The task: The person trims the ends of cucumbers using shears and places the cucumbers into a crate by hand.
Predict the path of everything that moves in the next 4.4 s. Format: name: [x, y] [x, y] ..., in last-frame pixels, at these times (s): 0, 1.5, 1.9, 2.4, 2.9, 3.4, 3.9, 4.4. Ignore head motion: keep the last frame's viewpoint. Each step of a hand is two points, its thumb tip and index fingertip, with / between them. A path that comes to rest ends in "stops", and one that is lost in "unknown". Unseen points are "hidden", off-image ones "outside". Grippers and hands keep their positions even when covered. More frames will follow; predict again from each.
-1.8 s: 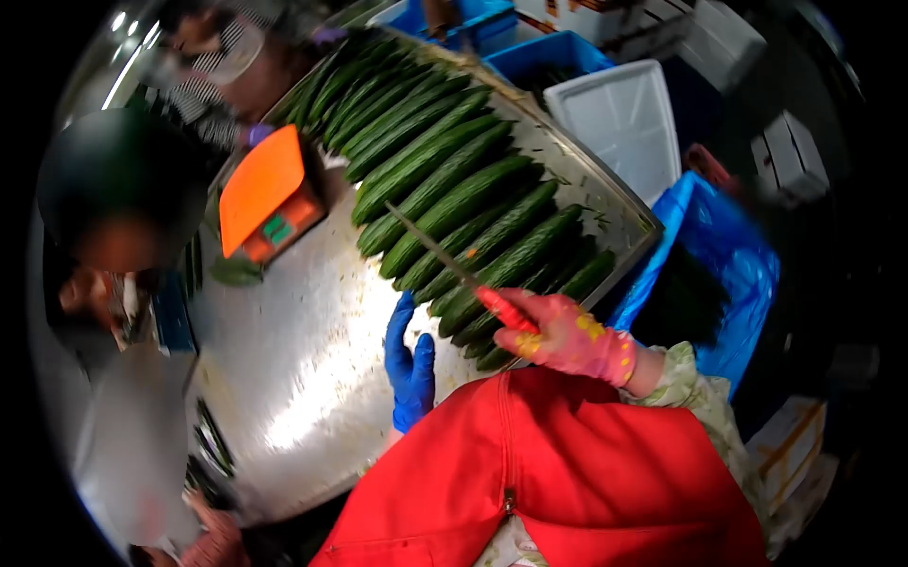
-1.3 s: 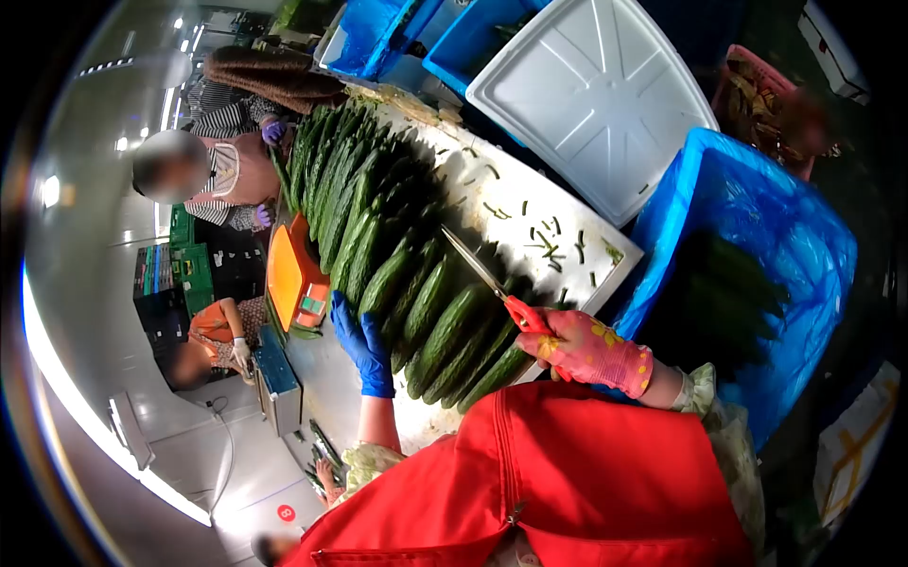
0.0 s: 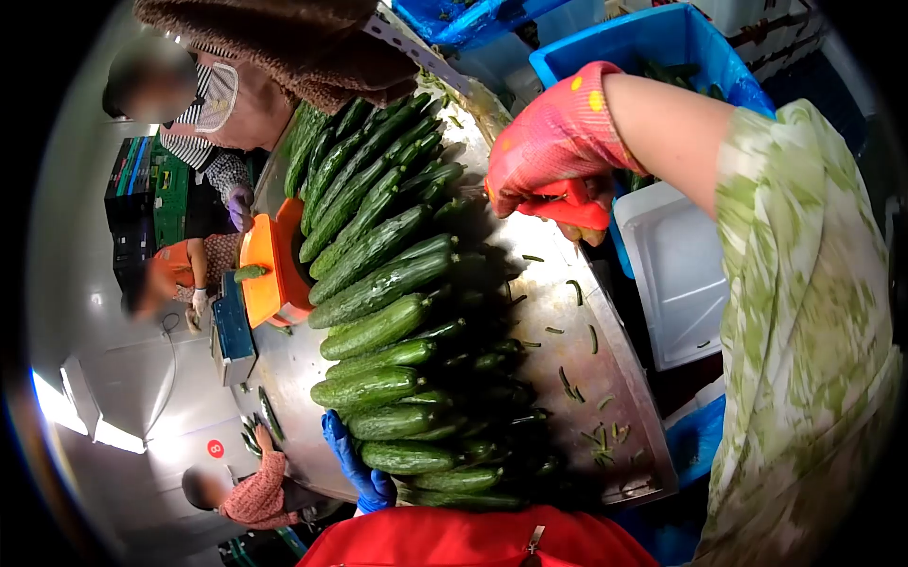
red-handled shears: [546, 207] [443, 496] [349, 470] [350, 431] stops
left hand: [376, 469]/[338, 423] [363, 564]/[339, 512] [313, 489]/[323, 477] [338, 437]/[313, 425] [336, 334]/[355, 328] [363, 335]/[371, 318] [318, 407]/[315, 389] [324, 410]/[328, 394]
right hand: [515, 212]/[555, 214] outside/[419, 540] [353, 547]/[329, 527] [371, 420]/[355, 397] [369, 430]/[353, 405] [360, 433]/[347, 407] stops

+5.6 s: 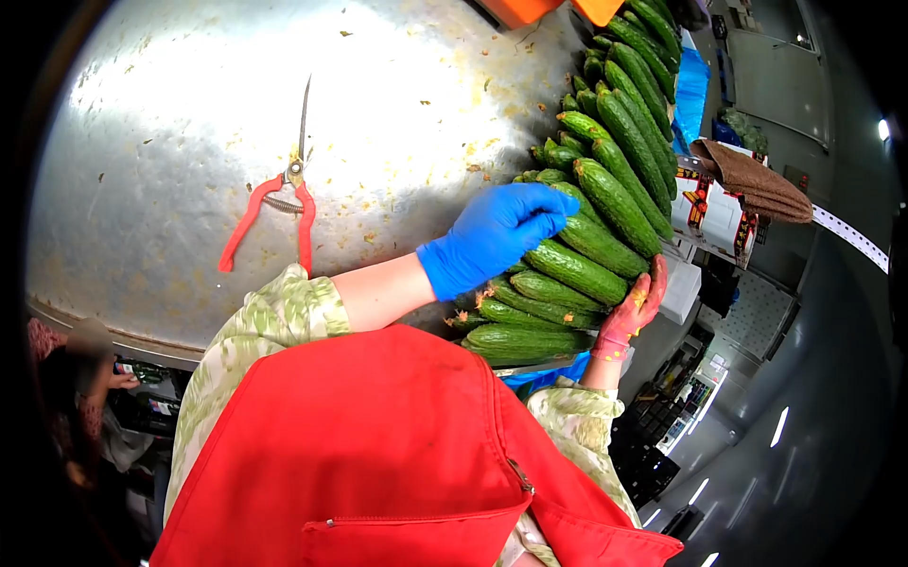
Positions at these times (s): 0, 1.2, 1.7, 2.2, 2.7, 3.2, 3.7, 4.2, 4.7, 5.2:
left hand: [561, 224]/[572, 201] [502, 241]/[504, 242] [474, 245]/[484, 239] [476, 277]/[483, 260] [462, 260]/[473, 253] [459, 280]/[462, 277] [465, 310]/[470, 302] [459, 323]/[462, 312] [450, 327]/[450, 313] [450, 344]/[448, 341]

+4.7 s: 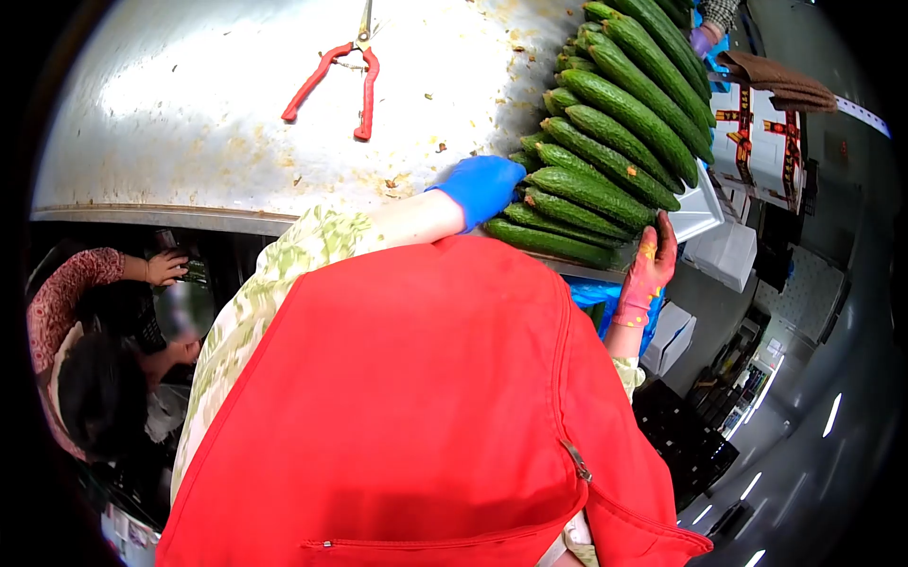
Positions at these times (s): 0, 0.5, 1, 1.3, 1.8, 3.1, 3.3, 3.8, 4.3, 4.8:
left hand: [512, 197]/[510, 185] [513, 195]/[510, 201] [526, 186]/[518, 194] [527, 210]/[516, 210] [496, 163]/[501, 173] outside outside outside outside outside
right hand: [649, 228]/[665, 215] [639, 241]/[655, 226] [638, 242]/[654, 227] [642, 232]/[657, 219] [630, 176]/[637, 169] [723, 318]/[726, 321] [707, 285]/[710, 288] [686, 221]/[691, 211] [678, 229]/[679, 221] [680, 209]/[678, 203]

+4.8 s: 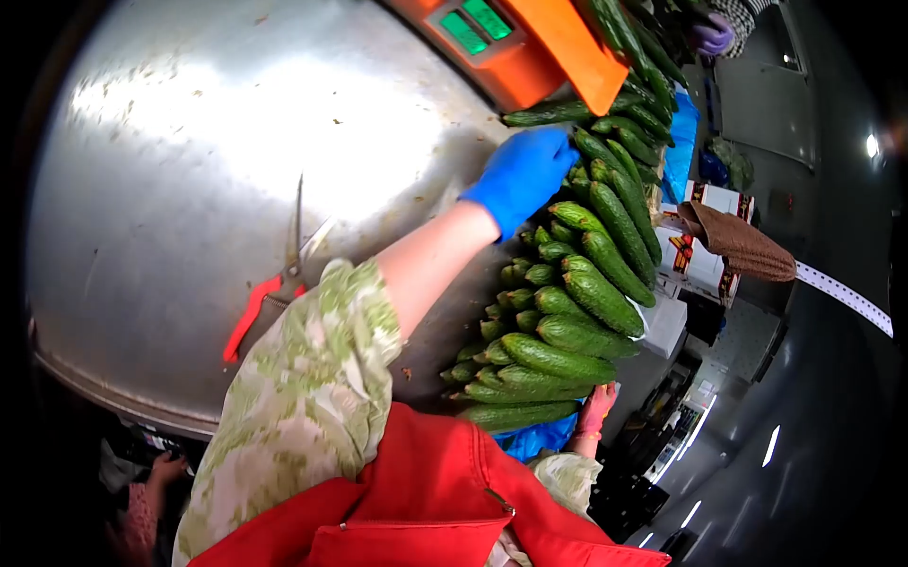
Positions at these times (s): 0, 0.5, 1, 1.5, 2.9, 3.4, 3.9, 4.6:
left hand: [567, 156]/[554, 164] [533, 205]/[536, 207] [539, 210]/[537, 211] [489, 245]/[495, 234] [472, 381]/[485, 348] [465, 395]/[475, 373] [471, 360]/[471, 347] [510, 248]/[531, 209]
right hand: [599, 376]/[599, 366] [603, 376]/[598, 371] [601, 374]/[595, 365] [585, 411]/[591, 402] [523, 433]/[518, 426] [510, 421]/[503, 420] stops

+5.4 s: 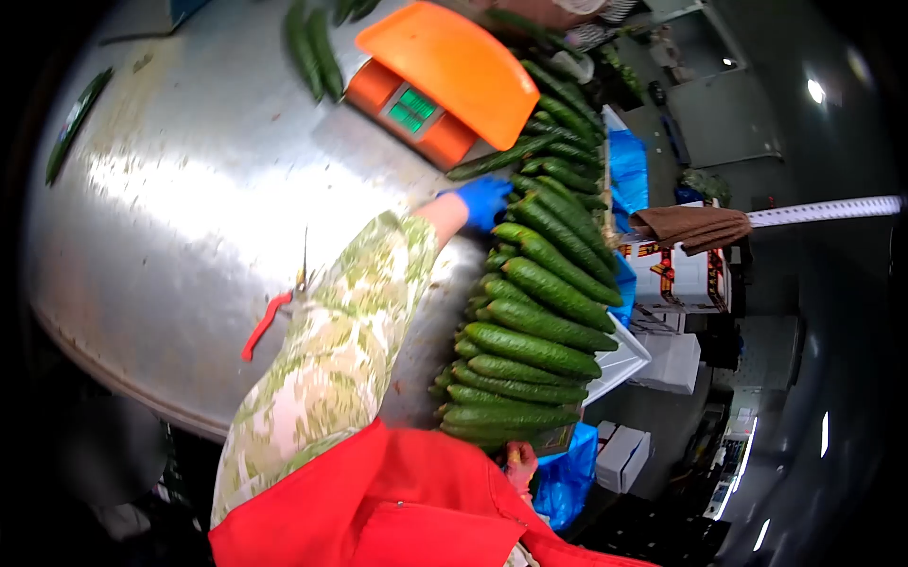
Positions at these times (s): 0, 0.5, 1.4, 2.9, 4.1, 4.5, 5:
red-handled shears: [298, 291] [298, 291] [275, 292] [261, 287] stops
left hand: [497, 231]/[509, 208] [446, 297]/[464, 288] [286, 332]/[276, 292] [345, 447]/[363, 406] [596, 441]/[615, 436] [578, 431]/[594, 421] [589, 431]/[602, 424]
right hand: [511, 444]/[506, 449] [510, 443]/[504, 446] [507, 438]/[504, 436] [510, 445]/[508, 442] [596, 409]/[603, 395] [563, 335]/[576, 310] [568, 337]/[575, 320]

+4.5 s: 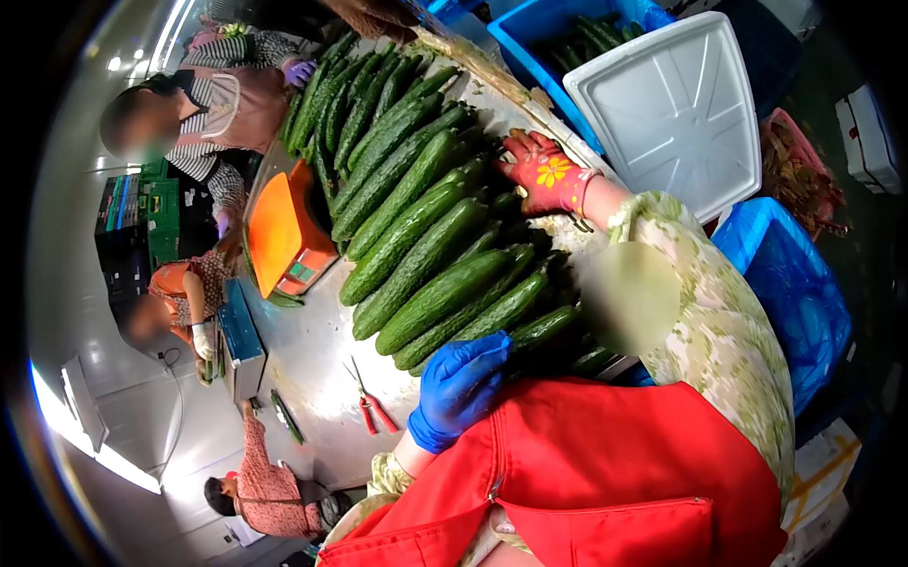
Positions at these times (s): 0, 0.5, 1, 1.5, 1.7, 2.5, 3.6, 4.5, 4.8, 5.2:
pile of cucumber stem trimmings: [570, 227] [570, 227] [571, 211] [617, 289] [596, 298] [611, 380] [625, 397] [686, 297] stops
left hand: [501, 376]/[511, 351] [503, 375]/[516, 352] [499, 372]/[513, 348] [494, 393]/[506, 371] [489, 417]/[500, 400] [458, 470]/[465, 466] [585, 417]/[604, 380] [674, 312]/[701, 291] [667, 312]/[692, 292] [662, 314]/[690, 296]
right hand: [523, 198]/[499, 163] [529, 192]/[508, 172] [523, 163]/[514, 140] [616, 278]/[614, 260] [603, 280]/[602, 267] [638, 332]/[630, 316] [709, 296]/[717, 267] [690, 371]/[702, 355] stops

